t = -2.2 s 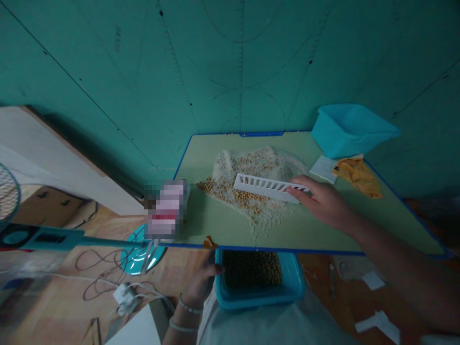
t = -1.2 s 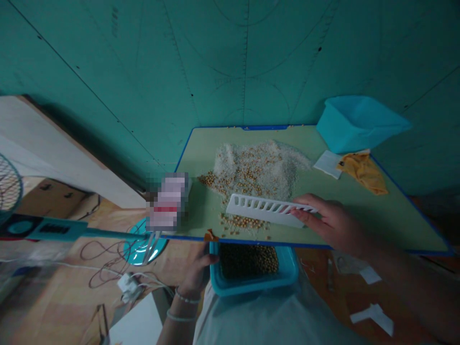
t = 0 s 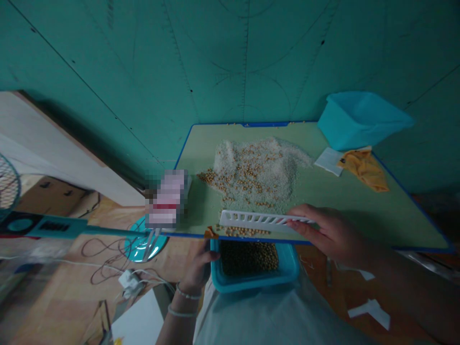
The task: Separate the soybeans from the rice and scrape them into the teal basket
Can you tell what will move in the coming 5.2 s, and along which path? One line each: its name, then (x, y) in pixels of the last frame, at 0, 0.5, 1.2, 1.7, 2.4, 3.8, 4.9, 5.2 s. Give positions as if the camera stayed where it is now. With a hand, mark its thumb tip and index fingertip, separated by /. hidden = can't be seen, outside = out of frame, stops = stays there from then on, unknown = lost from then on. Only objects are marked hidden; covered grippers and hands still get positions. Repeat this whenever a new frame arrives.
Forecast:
white slotted plastic scraper: (266, 221) (264, 226) (264, 220) (264, 227) (266, 234) (264, 209) (264, 224) (263, 228)
right hand: (288, 220)/(283, 227) (285, 227)/(281, 234) (288, 221)/(284, 228) (283, 229)/(280, 234) (287, 232)/(284, 237) (286, 211)/(280, 214) (287, 223)/(284, 230) (286, 228)/(283, 235)

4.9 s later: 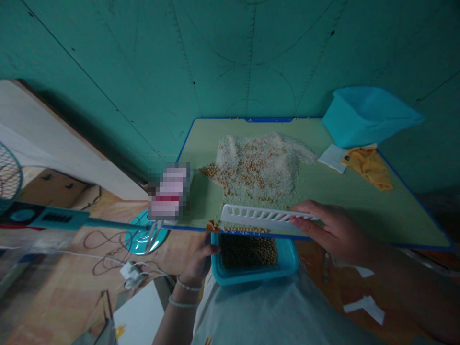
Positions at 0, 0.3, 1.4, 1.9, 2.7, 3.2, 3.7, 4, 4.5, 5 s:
white slotted plastic scraper: (267, 218) (266, 223) (264, 217) (256, 221) (329, 217) (330, 229) (331, 221) (329, 221) (327, 227) (281, 223)
teal basket with soybeans: (254, 258) (254, 258) (252, 258) (244, 256) (262, 261) stops
left hand: (220, 250)/(224, 228) (219, 250)/(223, 228) (216, 249)/(220, 226) (209, 251)/(213, 223) (226, 251)/(231, 234) stops
right hand: (290, 217)/(286, 224) (289, 223)/(285, 230) (286, 214)/(283, 218) (276, 219)/(275, 224) (358, 213)/(352, 215) (354, 216)/(351, 229) (349, 220)/(357, 218) (349, 212)/(357, 217) (352, 217)/(357, 224) (305, 214)/(302, 222)

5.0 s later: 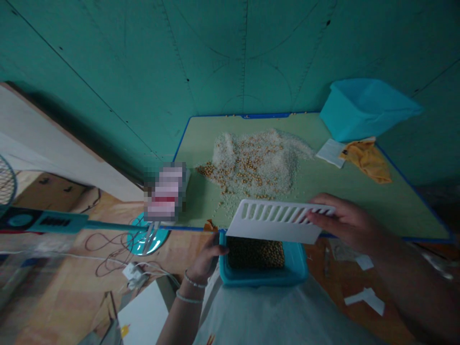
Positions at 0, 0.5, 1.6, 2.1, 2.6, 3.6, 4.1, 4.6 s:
white slotted plastic scraper: (279, 220) (254, 210) (257, 169) (358, 173) (325, 144) (285, 157) (276, 167) (274, 177)
right hand: (303, 211)/(300, 219) (266, 198)/(270, 203) (272, 161)/(277, 166) (371, 172)/(378, 173) (337, 143)/(342, 145) (296, 153)/(304, 153) (290, 159)/(297, 161) (287, 169)/(294, 167)

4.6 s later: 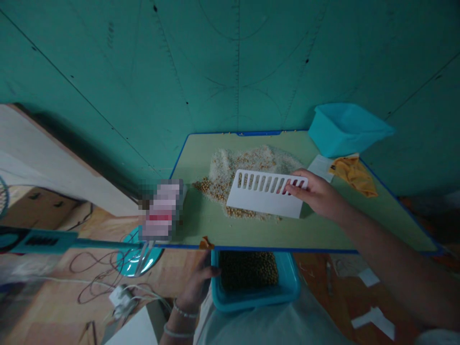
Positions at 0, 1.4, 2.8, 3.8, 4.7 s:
white slotted plastic scraper: (267, 194) (261, 209) (264, 219) (258, 220) (278, 209)
right hand: (278, 186)/(284, 184) (274, 203)/(279, 205) (279, 212)/(284, 213) (273, 213)/(276, 215) (292, 199)/(297, 200)

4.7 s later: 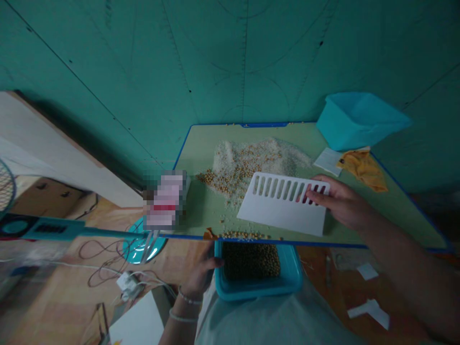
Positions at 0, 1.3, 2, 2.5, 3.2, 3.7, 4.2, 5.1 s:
white slotted plastic scraper: (285, 202) (296, 219) (288, 224) (261, 218) (271, 204) (272, 201) (272, 218) (276, 218)
right hand: (300, 192)/(305, 193) (311, 205)/(318, 207) (305, 212)/(310, 214) (278, 215)/(278, 216) (287, 200)/(288, 201) (288, 202)/(289, 203) (290, 217)/(287, 218) (294, 217)/(292, 219)

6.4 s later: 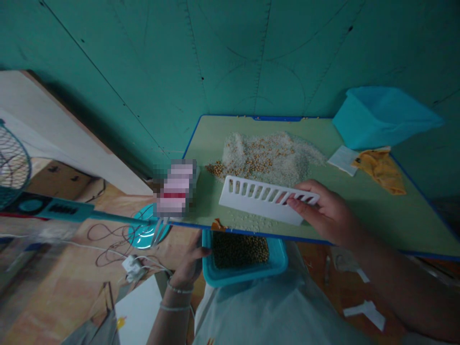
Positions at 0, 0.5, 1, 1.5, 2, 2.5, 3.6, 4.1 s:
white slotted plastic scraper: (267, 199) (247, 194) (255, 210) (274, 218) (272, 212) (269, 212) (308, 172) (362, 210)
teal basket with soybeans: (244, 257) (242, 256) (244, 256) (246, 257) (248, 258) (251, 260) (254, 260) (270, 263)
left hand: (209, 251)/(212, 224) (206, 253)/(210, 228) (207, 253)/(211, 227) (209, 252)/(214, 224) (211, 252)/(216, 225) (215, 254)/(218, 226) (219, 253)/(224, 225) (232, 252)/(237, 230)
right hand: (285, 201)/(285, 201) (265, 192)/(265, 192) (278, 208)/(276, 211) (293, 217)/(291, 220) (290, 209)/(289, 210) (288, 209)/(290, 210) (325, 168)/(335, 169) (382, 201)/(392, 205)

